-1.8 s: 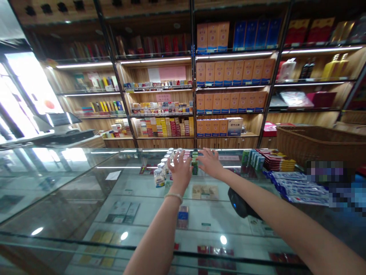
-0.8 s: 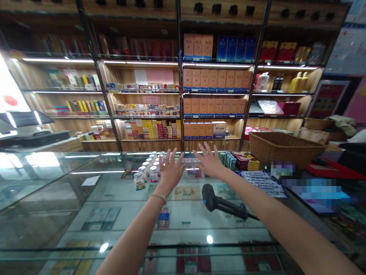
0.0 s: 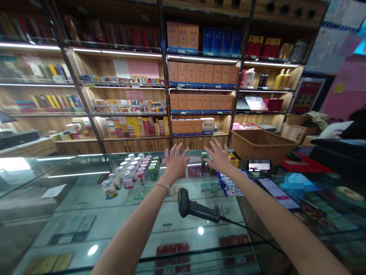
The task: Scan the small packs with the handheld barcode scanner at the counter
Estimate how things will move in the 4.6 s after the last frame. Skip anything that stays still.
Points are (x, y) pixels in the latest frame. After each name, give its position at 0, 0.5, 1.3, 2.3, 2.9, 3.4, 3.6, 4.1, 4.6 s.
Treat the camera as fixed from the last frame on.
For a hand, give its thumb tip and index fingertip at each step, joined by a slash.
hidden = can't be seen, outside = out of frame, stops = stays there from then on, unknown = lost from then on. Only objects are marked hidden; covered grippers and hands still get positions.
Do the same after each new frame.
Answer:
small green pack: (204, 160) (204, 160) (203, 157) (199, 165) (190, 173) (184, 177) (183, 177) (188, 172) (186, 171)
left hand: (188, 158)/(188, 149) (195, 156)/(196, 147) (200, 156)/(202, 150) (196, 162)/(196, 161) (188, 171)/(188, 170) (179, 176)/(180, 173) (180, 178)/(181, 176) (182, 179)/(182, 174) (178, 173)/(178, 174)
right hand: (205, 158)/(205, 148) (206, 159)/(207, 150) (204, 158)/(205, 151) (202, 163)/(200, 161) (195, 172)/(192, 169) (187, 174)/(186, 172) (186, 176)/(185, 175) (193, 171)/(192, 170) (193, 172)/(193, 171)

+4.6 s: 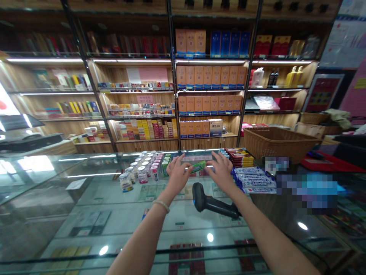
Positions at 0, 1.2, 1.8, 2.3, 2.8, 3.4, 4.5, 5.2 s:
black handheld barcode scanner: (212, 204) (212, 204) (212, 204) (210, 200) (207, 189) (205, 191) (208, 194) (207, 201)
right hand: (207, 167)/(206, 165) (206, 170)/(204, 166) (200, 211)/(205, 178) (208, 207)/(208, 197) (207, 198)/(205, 184) (205, 201)/(206, 188) (205, 201)/(207, 192) (202, 169)/(202, 160)

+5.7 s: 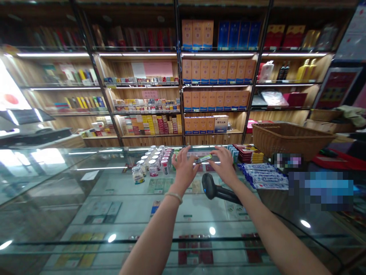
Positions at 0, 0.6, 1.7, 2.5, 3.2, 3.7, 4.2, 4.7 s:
small green pack: (204, 158) (207, 160) (200, 165) (180, 164) (175, 169) (175, 170) (174, 169) (175, 163)
left hand: (198, 165)/(198, 160) (203, 165)/(203, 156) (196, 169)/(195, 166) (176, 168)/(176, 165) (172, 171)/(171, 169) (171, 169)/(171, 162) (170, 168)/(171, 162) (171, 167)/(171, 157)
right hand: (210, 159)/(210, 155) (209, 159)/(208, 156) (204, 165)/(202, 163) (183, 163)/(182, 161) (178, 166)/(176, 164) (177, 164)/(177, 162) (177, 163)/(175, 160) (177, 161)/(176, 153)

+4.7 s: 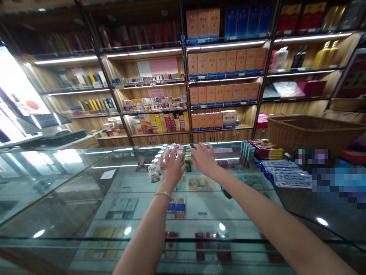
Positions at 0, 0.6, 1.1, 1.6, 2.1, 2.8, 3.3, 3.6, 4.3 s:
left hand: (185, 164)/(184, 154) (194, 162)/(192, 149) (210, 158)/(210, 146) (228, 154)/(226, 142) (241, 147)/(241, 133) (249, 154)/(249, 141) (250, 151)/(250, 146) (250, 149)/(250, 146) (247, 152)/(247, 150)
right hand: (191, 158)/(189, 150) (203, 161)/(202, 147) (225, 154)/(223, 141) (240, 152)/(238, 140) (255, 146)/(253, 132) (254, 152)/(252, 140) (255, 151)/(252, 143) (256, 149)/(253, 145) (253, 150)/(251, 148)

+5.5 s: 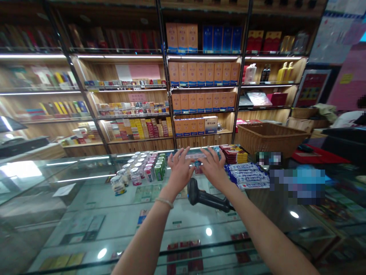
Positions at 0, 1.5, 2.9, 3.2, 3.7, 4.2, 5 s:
black handheld barcode scanner: (206, 199) (206, 199) (205, 195) (207, 186) stops
left hand: (193, 167)/(195, 163) (190, 170)/(189, 161) (187, 170)/(187, 166) stops
right hand: (202, 165)/(198, 161) (204, 166)/(202, 162) (200, 203)/(204, 193) (207, 196)/(206, 186) (207, 200)/(204, 185) (207, 198)/(205, 183) (207, 197)/(207, 189)

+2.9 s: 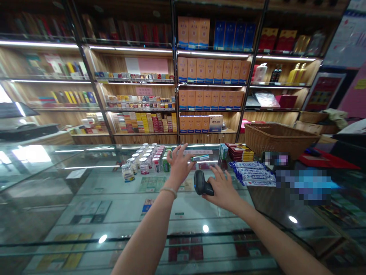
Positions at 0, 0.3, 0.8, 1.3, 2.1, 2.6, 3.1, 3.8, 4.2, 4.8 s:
black handheld barcode scanner: (209, 188) (213, 179) (211, 181) (212, 181) (211, 182) (210, 192) (212, 195) stops
right hand: (205, 195)/(208, 185) (213, 188)/(211, 179) (212, 191)/(210, 178) (213, 190)/(211, 176) (212, 189)/(212, 181) (207, 199)/(209, 190) (212, 158)/(211, 149) (209, 156)/(208, 152) (206, 156)/(205, 153) (205, 160)/(204, 157)

